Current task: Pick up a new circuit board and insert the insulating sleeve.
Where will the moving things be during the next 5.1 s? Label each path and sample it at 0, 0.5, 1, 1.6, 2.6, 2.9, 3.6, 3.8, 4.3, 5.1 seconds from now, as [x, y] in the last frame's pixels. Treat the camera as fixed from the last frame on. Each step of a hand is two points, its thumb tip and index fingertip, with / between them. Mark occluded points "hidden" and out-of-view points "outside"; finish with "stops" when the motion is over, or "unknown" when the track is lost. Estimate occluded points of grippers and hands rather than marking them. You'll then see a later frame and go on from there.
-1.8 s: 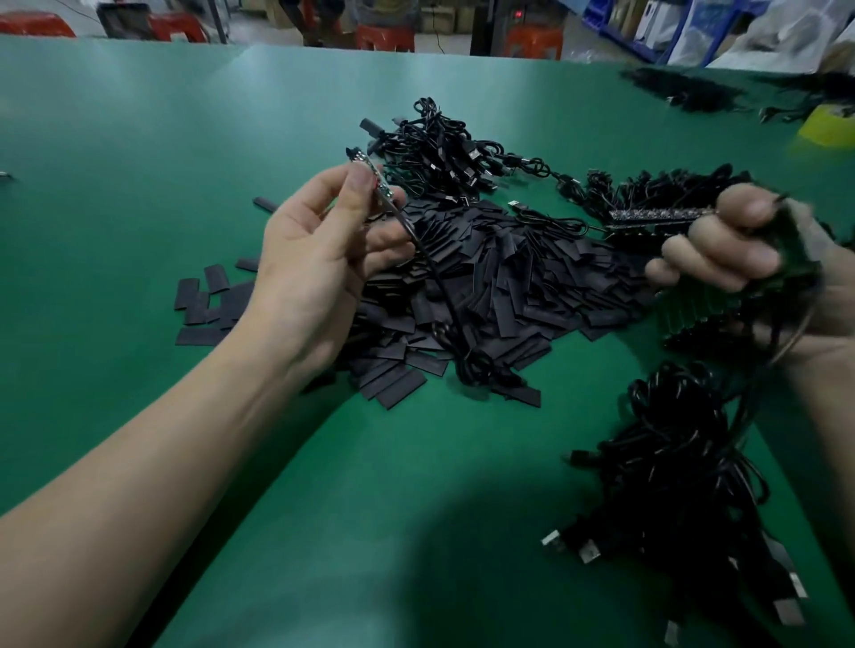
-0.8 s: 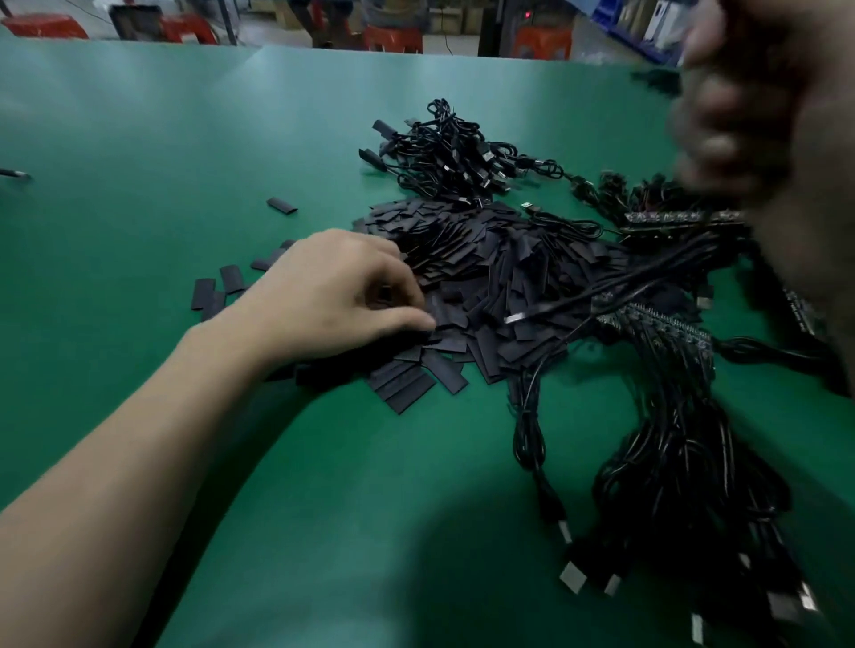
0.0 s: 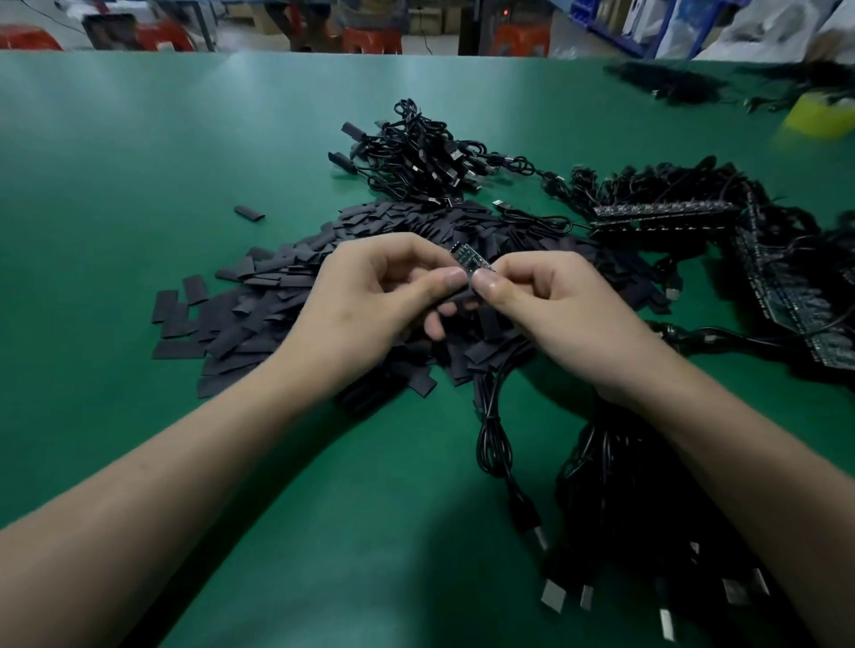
small circuit board with black USB cable: [470, 261] [486, 251] [479, 287] [474, 294] [466, 317] [466, 322] [457, 303] [458, 293] [450, 277] [460, 275]
flat black insulating sleeve: [434, 287] [460, 291] [438, 286] [437, 293] [443, 315] [455, 320] [450, 303] [453, 293] [446, 275] [458, 272]
left hand: [458, 280]/[459, 282] [466, 304]/[459, 271] [441, 293]/[436, 262] [441, 304]/[438, 270] [446, 322]/[447, 294] [460, 326]/[458, 297] [456, 308]/[454, 285] [452, 298]/[451, 275] [452, 290]/[439, 234] [451, 281]/[440, 259]
right hand: [472, 269]/[470, 306] [504, 248]/[495, 305] [494, 274]/[514, 332] [487, 289]/[510, 343] [479, 309]/[509, 359] [472, 313]/[477, 347] [486, 304]/[484, 296] [494, 285]/[487, 273] [488, 297]/[466, 288] [485, 289]/[467, 281]

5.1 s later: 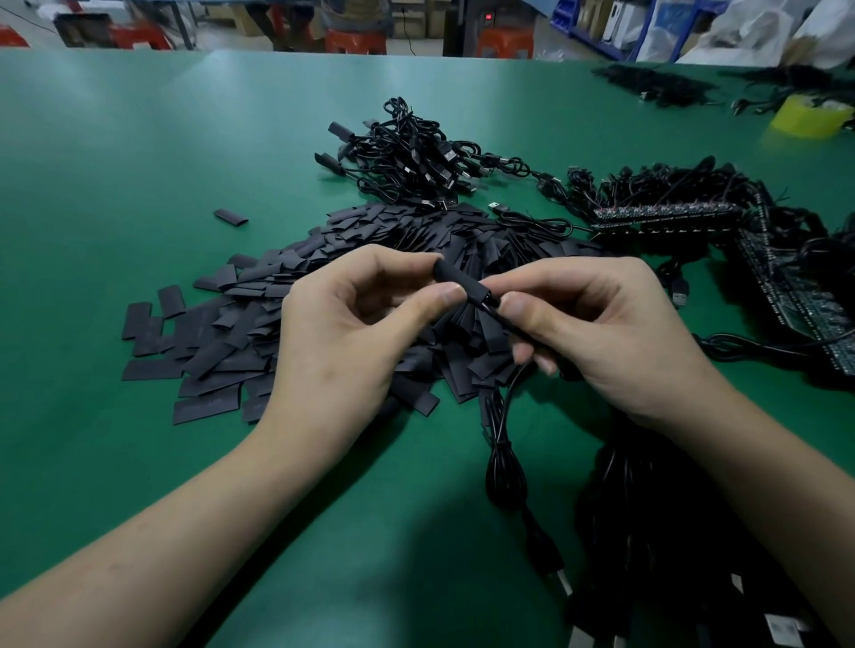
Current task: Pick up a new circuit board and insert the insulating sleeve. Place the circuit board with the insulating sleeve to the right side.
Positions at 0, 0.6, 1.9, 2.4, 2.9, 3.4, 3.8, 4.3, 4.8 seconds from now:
strip of circuit boards with black USB cables: [589, 333] [589, 333] [589, 333] [589, 333] [624, 344] [531, 324] [542, 333] [559, 338] [539, 380]
small circuit board with black USB cable: [465, 283] [466, 287] [376, 86] [305, 139] stops
small circuit board with black USB cable: hidden hidden [540, 330] [540, 330] [555, 336] [459, 320] [469, 329] [463, 308] [460, 295]
small circuit board with black USB cable: hidden hidden [553, 331] [553, 331] [570, 336] [477, 320] [489, 328] [508, 330] [510, 345]
flat black insulating sleeve: [462, 281] [465, 286] [376, 86] [305, 139] stops
left hand: [457, 291]/[444, 267] [452, 288]/[443, 266] [441, 286]/[440, 315] [391, 320]/[461, 279] [474, 327]/[483, 332] [475, 308]/[471, 314] [471, 324]/[476, 330] [464, 288]/[465, 300] [445, 275]/[450, 288]
right hand: [495, 299]/[476, 292] [496, 301]/[475, 296] [431, 85]/[440, 97] [389, 131]/[397, 132] [562, 330]/[581, 324] [467, 305]/[472, 301] [476, 322]/[482, 322] [503, 321]/[505, 323] [446, 318]/[452, 349]

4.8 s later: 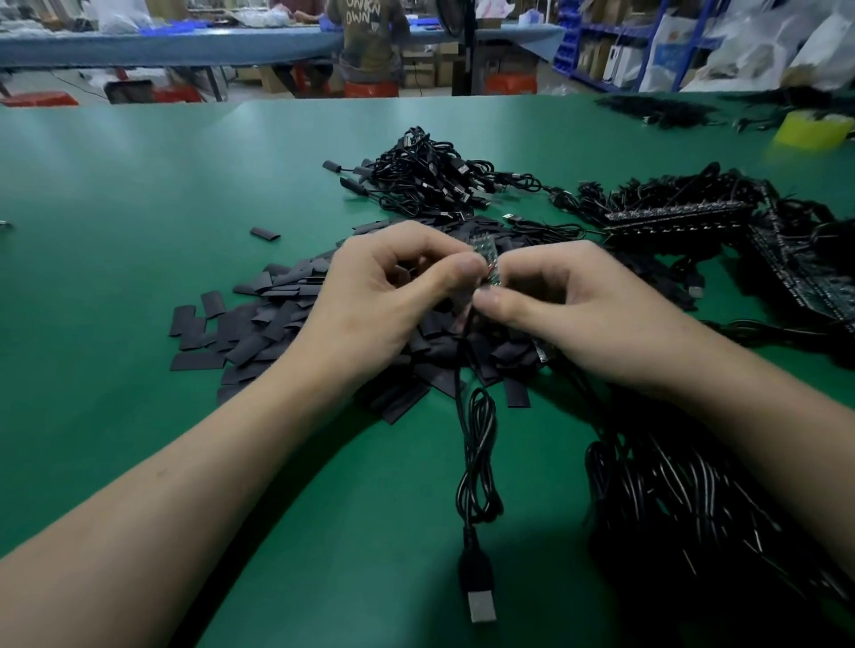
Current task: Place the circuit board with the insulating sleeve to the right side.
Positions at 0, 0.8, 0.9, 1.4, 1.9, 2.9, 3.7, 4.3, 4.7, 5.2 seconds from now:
small circuit board with black USB cable: [486, 261] [491, 247] [497, 242] [501, 265] [492, 269] [491, 293] [477, 279] [481, 278] [467, 264] [471, 269]
small circuit board with black USB cable: [533, 321] [536, 345] stops
flat black insulating sleeve: hidden hidden [465, 309] [481, 301] [451, 274] [467, 295] [472, 280] [473, 278] [466, 262] [473, 268]
left hand: [470, 257]/[475, 267] [450, 287]/[457, 293] [462, 292]/[471, 301] [501, 321]/[501, 282] [461, 284]/[464, 255] [471, 305]/[471, 270] [475, 288]/[478, 267] [481, 287]/[485, 259] [478, 281]/[461, 229] [444, 258]/[455, 234]
right hand: [471, 296]/[478, 326] [506, 252]/[525, 297] [499, 256]/[526, 296] [502, 274]/[517, 312] [518, 254]/[531, 312] [507, 273]/[525, 329] [505, 284]/[510, 285] [528, 265]/[512, 260] [521, 288]/[492, 281] [517, 292]/[488, 278]

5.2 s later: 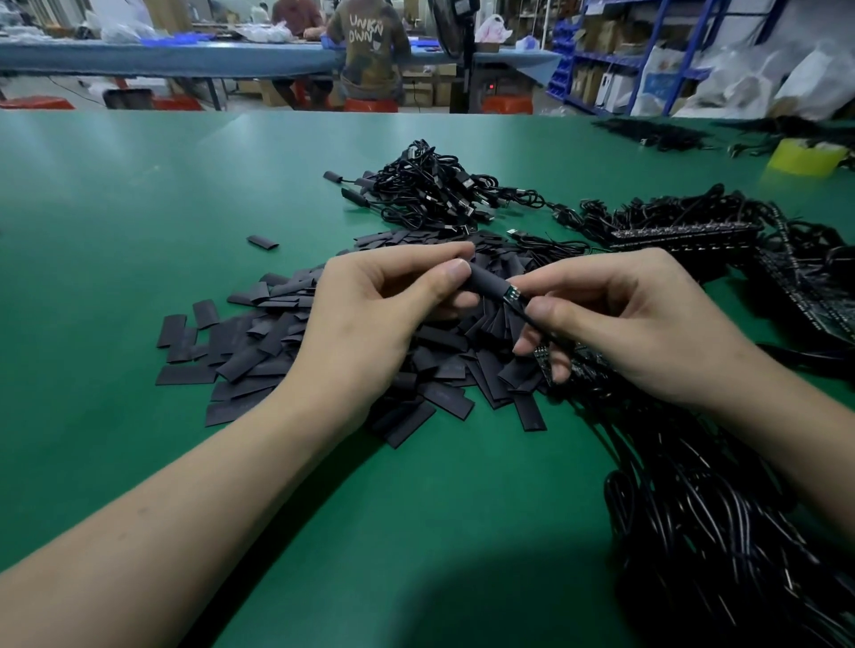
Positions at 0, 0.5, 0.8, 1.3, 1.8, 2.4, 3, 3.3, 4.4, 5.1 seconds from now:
small circuit board with black USB cable: [490, 283] [498, 290] [496, 290] [497, 295] [502, 283] [505, 287] [501, 292] [501, 291] [484, 281] [462, 246]
flat black insulating sleeve: [486, 282] [496, 288] [495, 290] [497, 295] [502, 283] [505, 287] [501, 292] [501, 291] [484, 281] [463, 247]
left hand: [456, 272]/[467, 246] [471, 273]/[483, 246] [467, 278]/[467, 265] [474, 287]/[475, 272] [515, 324]/[492, 264] [525, 329]/[502, 256] [527, 328]/[499, 261] [527, 328]/[496, 266] [506, 310]/[472, 262] [427, 247]/[427, 233]
right hand: [535, 309]/[503, 294] [523, 317]/[495, 305] [526, 311]/[494, 298] [517, 315]/[501, 306] [530, 297]/[514, 285] [523, 317]/[514, 289] [529, 302]/[515, 285] [526, 311]/[513, 297] [519, 321]/[505, 326] [585, 311]/[581, 327]

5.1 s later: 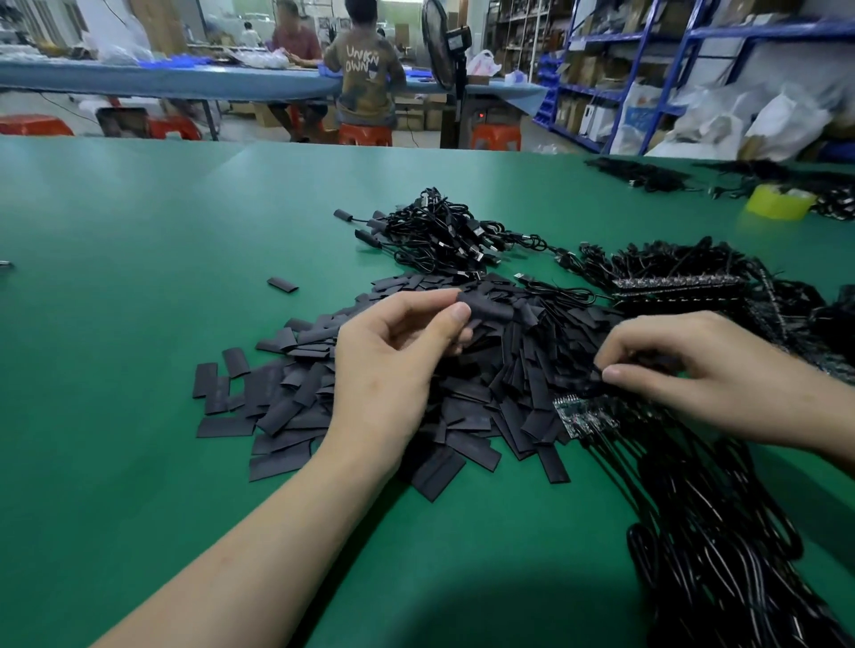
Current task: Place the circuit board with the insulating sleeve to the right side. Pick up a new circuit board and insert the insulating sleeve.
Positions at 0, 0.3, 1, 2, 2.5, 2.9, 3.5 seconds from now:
strip of circuit boards with black USB cables: [604, 412] [604, 412] [604, 412] [585, 383] [635, 373] [638, 383] [642, 399]
small circuit board with black USB cable: [488, 307] [476, 126] [343, 216] stops
small circuit board with black USB cable: [568, 417] [568, 417] [568, 417] [535, 389] [533, 378] [520, 356] [591, 284]
flat black insulating sleeve: [488, 307] [476, 126] [343, 216] stops
left hand: [459, 312]/[458, 298] [484, 330]/[484, 313] [505, 348]/[510, 343] [535, 383]/[536, 389] [533, 366]/[534, 368] [527, 347]/[522, 351] [460, 422]/[478, 409]
right hand: [607, 376]/[600, 387] [528, 186]/[536, 201] [453, 212]/[456, 214] [548, 383]/[548, 383] [599, 371]/[584, 375] [510, 397]/[513, 420] [600, 310]/[609, 341]

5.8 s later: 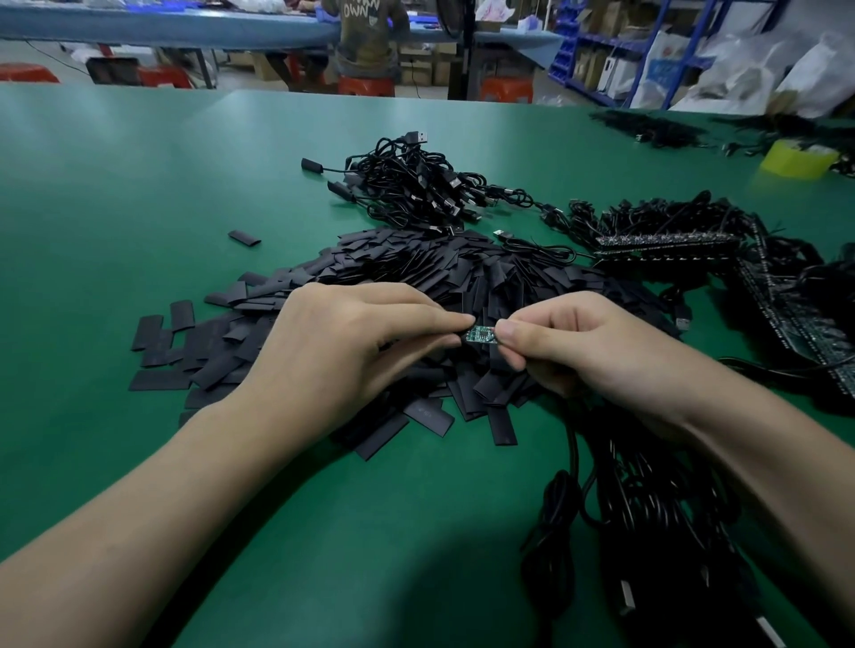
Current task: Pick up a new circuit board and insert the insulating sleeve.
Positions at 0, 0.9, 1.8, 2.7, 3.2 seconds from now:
small circuit board with black USB cable: [481, 334] [473, 345] [461, 309] [457, 290] [461, 294]
flat black insulating sleeve: [449, 334] [465, 343] [450, 309] [454, 289] [460, 292]
left hand: [437, 331]/[440, 316] [470, 347]/[467, 320] [457, 314]/[455, 290] [457, 306]/[435, 267] [486, 322]/[455, 263]
right hand: [490, 321]/[520, 378] [482, 334]/[488, 388] [502, 310]/[495, 300] [496, 313]/[480, 309] [490, 320]/[480, 311]

